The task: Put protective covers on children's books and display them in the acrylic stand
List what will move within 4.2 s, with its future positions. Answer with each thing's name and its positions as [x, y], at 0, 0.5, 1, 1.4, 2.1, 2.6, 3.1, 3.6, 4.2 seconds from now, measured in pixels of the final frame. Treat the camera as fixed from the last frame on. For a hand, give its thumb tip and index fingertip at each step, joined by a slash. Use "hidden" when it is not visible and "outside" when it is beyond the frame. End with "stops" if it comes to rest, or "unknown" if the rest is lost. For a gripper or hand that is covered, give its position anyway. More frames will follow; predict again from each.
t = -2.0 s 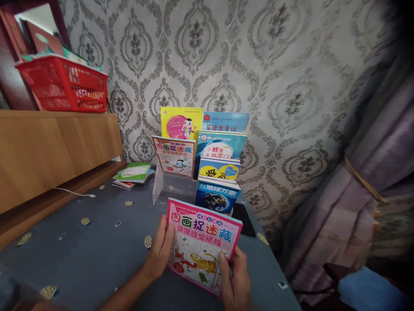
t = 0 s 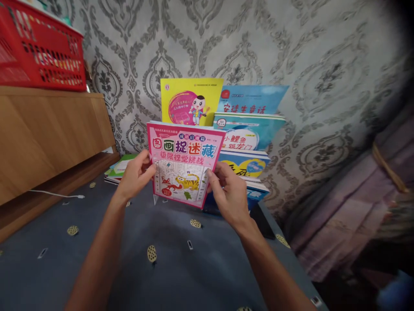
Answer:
pink picture puzzle book: [183, 168] [171, 208] [173, 205] [164, 220] [172, 212] [175, 183] [178, 136] [179, 139] [180, 144]
left hand: [157, 165]/[159, 162] [152, 197]/[146, 201] unknown
right hand: [208, 171]/[203, 169] [193, 213]/[193, 218] [203, 216]/[197, 218] [196, 232]/[191, 229] [199, 217]/[194, 218] [200, 193]/[195, 190] [209, 143]/[203, 138] [208, 142]/[202, 138] [203, 148]/[201, 138]

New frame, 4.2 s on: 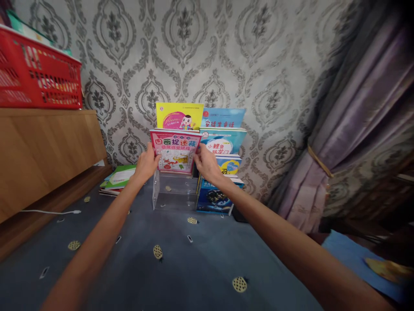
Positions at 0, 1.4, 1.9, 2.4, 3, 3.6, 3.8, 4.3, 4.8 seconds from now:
left hand: [158, 156]/[154, 146] [158, 150]/[158, 151] stops
right hand: [194, 155]/[192, 147] [191, 157]/[187, 144] [190, 162]/[187, 149] [190, 160]/[185, 148] [192, 130]/[190, 128] stops

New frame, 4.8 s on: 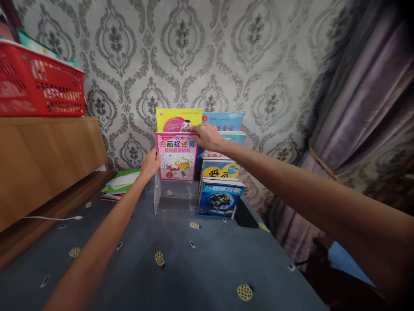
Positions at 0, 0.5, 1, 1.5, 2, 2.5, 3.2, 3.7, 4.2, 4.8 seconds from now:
green picture puzzle book: [123, 181] [123, 181] [123, 181] [123, 181] [123, 181] [123, 181] [123, 181] [126, 182] [126, 184] [124, 192]
left hand: [158, 154]/[159, 156] [159, 153]/[161, 155] [162, 155]/[159, 150] [162, 157]/[159, 152] [160, 155]/[158, 150] [158, 156]/[157, 151] [138, 186]/[140, 182] [131, 193]/[129, 183] [125, 200]/[129, 193] [125, 211]/[128, 206]
right hand: [195, 136]/[189, 132] [196, 134]/[190, 133] [195, 134]/[188, 131] [178, 177]/[172, 178] [185, 179]/[179, 177] [184, 182]/[181, 182] [159, 256]/[152, 250] [165, 262]/[156, 263] [165, 266]/[156, 265] [166, 268]/[156, 266]

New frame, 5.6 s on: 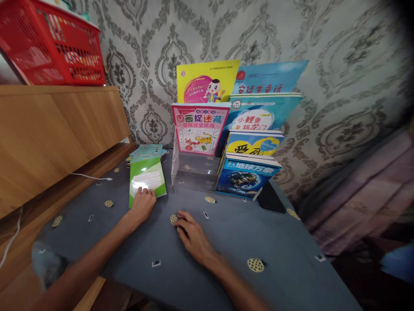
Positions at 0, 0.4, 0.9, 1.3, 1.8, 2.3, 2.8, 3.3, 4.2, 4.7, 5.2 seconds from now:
green picture puzzle book: [147, 180] [150, 191] [153, 196] [152, 197] [160, 211] [183, 219] [230, 238] [226, 238] [234, 240] [239, 245] [224, 266]
left hand: [149, 200]/[152, 195] [155, 210]/[158, 206] [155, 193]/[152, 191] [150, 185]/[145, 180] [154, 195]/[147, 188] [163, 212]/[155, 205] [193, 236]/[189, 233] [200, 223]/[201, 219] [203, 202]/[202, 203] [209, 216]/[207, 217] [219, 237]/[224, 227]
right hand: [180, 228]/[170, 226] [180, 228]/[170, 226] [179, 229]/[170, 227] [179, 229]/[171, 227] [179, 226]/[175, 227] [178, 240]/[177, 240] [202, 237]/[197, 233] [214, 227]/[212, 214] [253, 234]/[244, 219] [265, 252]/[261, 239] outside

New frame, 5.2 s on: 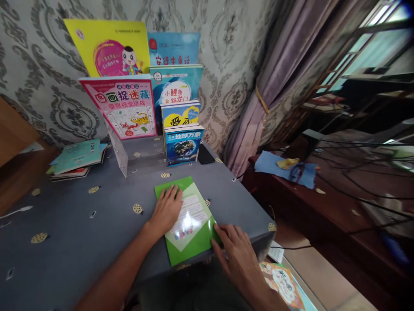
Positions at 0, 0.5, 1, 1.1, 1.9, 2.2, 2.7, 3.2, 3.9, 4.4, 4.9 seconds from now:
green picture puzzle book: [186, 218] [187, 218] [187, 218] [188, 217] [186, 215] [186, 215] [188, 213] [188, 212] [183, 197] [181, 200] [181, 201]
left hand: [179, 200]/[181, 191] [167, 201]/[169, 190] [163, 193]/[163, 194] [163, 193]/[163, 194] [184, 197]/[185, 188] [190, 195]/[191, 186] [205, 220]/[211, 213] [216, 251]/[221, 230] [200, 194]/[198, 183] [182, 194]/[180, 183] [195, 202]/[192, 191]
right hand: [216, 235]/[213, 229] [165, 197]/[161, 186] [178, 191]/[172, 181] [186, 185]/[179, 178] [191, 178]/[183, 176] [191, 176]/[183, 175] [191, 178]/[183, 175] [191, 177]/[184, 175] [201, 165]/[196, 165] [187, 193]/[177, 183] [201, 193]/[193, 185]

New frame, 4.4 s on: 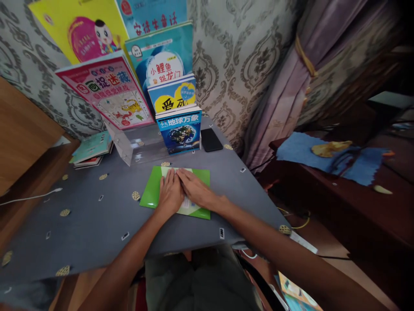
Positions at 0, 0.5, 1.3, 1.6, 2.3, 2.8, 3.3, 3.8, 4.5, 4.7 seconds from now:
green picture puzzle book: [178, 190] [177, 191] [181, 193] [180, 194] [176, 211] [179, 208] [178, 219] [178, 241] [166, 180] [169, 187]
left hand: [179, 184]/[179, 172] [191, 194]/[190, 181] [166, 204]/[163, 190] [165, 205]/[162, 191] [154, 196]/[161, 187] [154, 196]/[158, 185] [154, 204]/[161, 193] [146, 225]/[159, 212] [139, 193]/[141, 186] [145, 190]/[144, 183]
right hand: [183, 184]/[174, 173] [199, 184]/[192, 175] [169, 209]/[164, 192] [194, 208]/[189, 190] [172, 249]/[169, 234] [176, 185]/[172, 176] [204, 242]/[191, 213] [208, 248]/[193, 241] [190, 180]/[190, 179] [182, 170]/[188, 174]

